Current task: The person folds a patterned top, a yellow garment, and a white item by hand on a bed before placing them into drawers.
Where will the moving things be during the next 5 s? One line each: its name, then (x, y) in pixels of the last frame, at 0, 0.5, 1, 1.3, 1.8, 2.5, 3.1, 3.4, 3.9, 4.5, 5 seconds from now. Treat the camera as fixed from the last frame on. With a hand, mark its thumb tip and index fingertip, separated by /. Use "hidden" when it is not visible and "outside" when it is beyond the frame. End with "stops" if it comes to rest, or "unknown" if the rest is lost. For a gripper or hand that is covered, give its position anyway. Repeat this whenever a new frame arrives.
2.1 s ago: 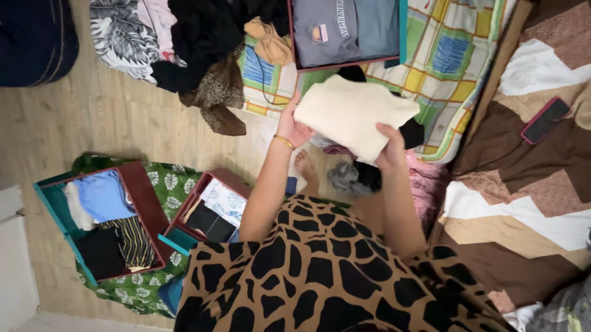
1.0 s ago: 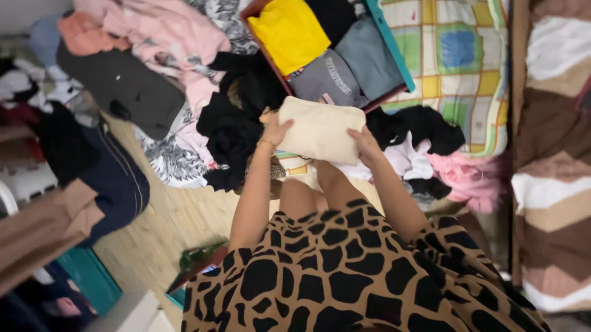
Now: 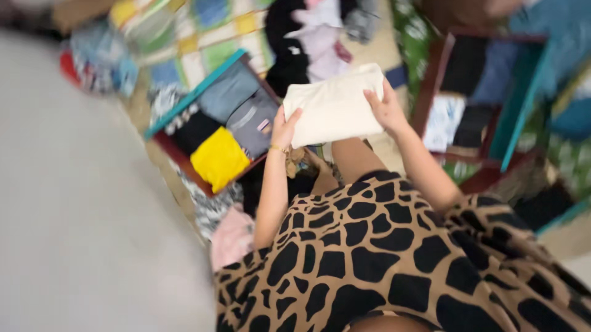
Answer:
folded cream garment: (334, 107) (391, 183) (427, 216) (430, 220) (437, 198) (434, 189) (436, 195) (436, 195) (436, 195) hidden hidden
left hand: (299, 112)/(296, 104) (397, 170)/(394, 161) (467, 215)/(471, 203) (481, 218)/(484, 208) (475, 188)/(483, 185) (468, 179)/(481, 174) (515, 205)/(532, 193) (461, 207)/(474, 189) (375, 151)/(385, 132) (365, 105)/(365, 82) (359, 75)/(353, 57)
right hand: (365, 94)/(367, 81) (454, 217)/(461, 207) (482, 261)/(481, 257) (471, 265)/(470, 257) (461, 227)/(468, 232) (447, 211)/(454, 220) (491, 217)/(497, 214) (456, 217)/(455, 210) (410, 169)/(409, 163) (405, 108)/(403, 102) (404, 64)/(404, 62)

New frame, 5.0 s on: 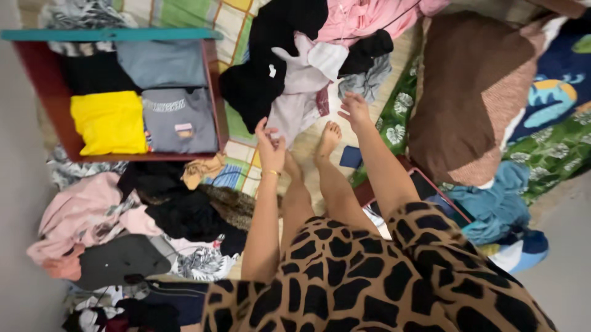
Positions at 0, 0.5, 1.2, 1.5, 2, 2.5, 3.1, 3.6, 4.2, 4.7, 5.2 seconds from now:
mauve CK-patterned shorts with white lining: (303, 88) (300, 83) (266, 73) (255, 89) (277, 158) (283, 179) (293, 186) (311, 186) (289, 168) (334, 181) (265, 163)
left hand: (283, 139)/(266, 119) (268, 123)/(253, 109) (297, 126)/(271, 102) (266, 128)/(254, 108) (214, 170)/(208, 147) (288, 186)/(288, 190) (302, 241)/(318, 232) (308, 224)/(320, 198) (271, 181)/(229, 167) (217, 162)/(228, 144) (249, 164)/(253, 149)
right hand: (345, 96)/(345, 90) (323, 75)/(345, 62) (287, 121)/(285, 98) (279, 142)/(279, 126) (350, 133)/(365, 105) (290, 179)/(289, 163) (286, 141)/(284, 116) (268, 161)/(259, 150) (334, 231)/(307, 221) (500, 271)/(520, 286) (309, 188)/(313, 157)

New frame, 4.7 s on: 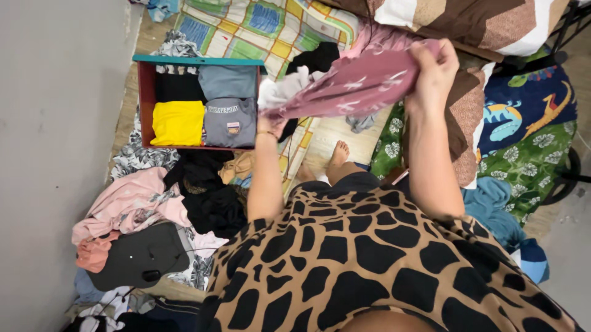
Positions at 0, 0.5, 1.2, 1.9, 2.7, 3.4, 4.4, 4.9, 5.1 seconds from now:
mauve CK-patterned shorts with white lining: (349, 88) (307, 96) (321, 102) (304, 112) (336, 75) (465, 6) outside outside outside
left hand: (274, 105)/(280, 98) (298, 93)/(301, 87) (313, 89)/(320, 81) (264, 89)/(275, 85) (341, 74)/(353, 62) (393, 36)/(391, 32) outside outside outside
right hand: (415, 47)/(424, 55) (334, 99)/(337, 78) (318, 97)/(318, 96) (351, 79)/(345, 84) (355, 72)/(364, 39) outside outside outside outside

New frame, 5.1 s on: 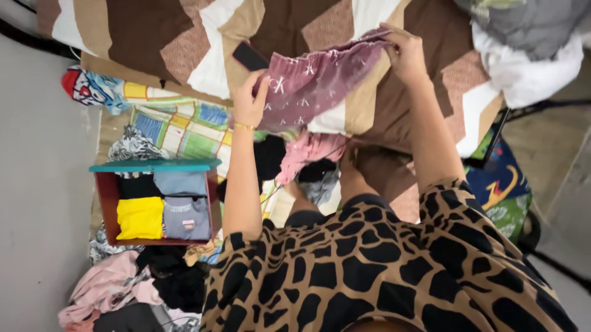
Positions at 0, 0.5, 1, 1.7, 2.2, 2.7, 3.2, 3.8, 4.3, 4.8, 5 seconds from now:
mauve CK-patterned shorts with white lining: (316, 83) (333, 40) (332, 70) (323, 92) (334, 86) (325, 83) (319, 86) (322, 84) (326, 58) (331, 88) (328, 88)
left hand: (267, 79)/(266, 72) (357, 99)/(356, 89) (327, 126)/(326, 119) (278, 129)/(279, 123) (326, 45)/(332, 39) (305, 91)/(281, 96) (283, 94)/(281, 96) (308, 102)/(307, 105) (305, 84)/(305, 89) (321, 105)/(305, 106) (318, 104)/(309, 107)
right hand: (387, 46)/(380, 35) (389, 67)/(379, 50) (377, 104)/(371, 96) (368, 134)/(363, 130) (370, 131)/(371, 124) (351, 71)/(356, 65) (340, 55)/(342, 52) (347, 61)/(355, 74) (378, 64)/(378, 74) (351, 85)/(363, 77) (347, 84)/(348, 87)

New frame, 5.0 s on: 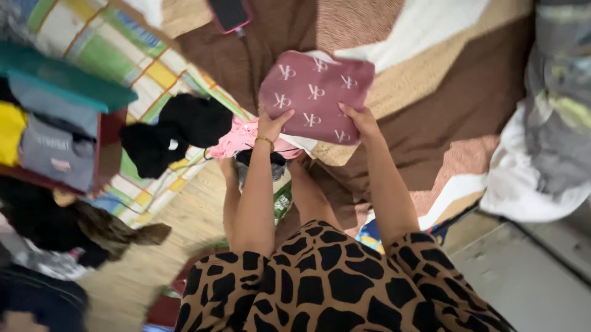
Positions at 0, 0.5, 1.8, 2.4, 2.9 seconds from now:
mauve CK-patterned shorts with white lining: (316, 95) (269, 126) (70, 258) (85, 245) (11, 181)
left hand: (293, 112)/(280, 104) (240, 150)/(234, 141) (22, 276)/(37, 254) (48, 246)/(55, 235) outside
right hand: (342, 106)/(342, 104) (294, 133)/(298, 118) (98, 273)/(112, 242) (90, 268)/(101, 238) (34, 199)/(43, 180)

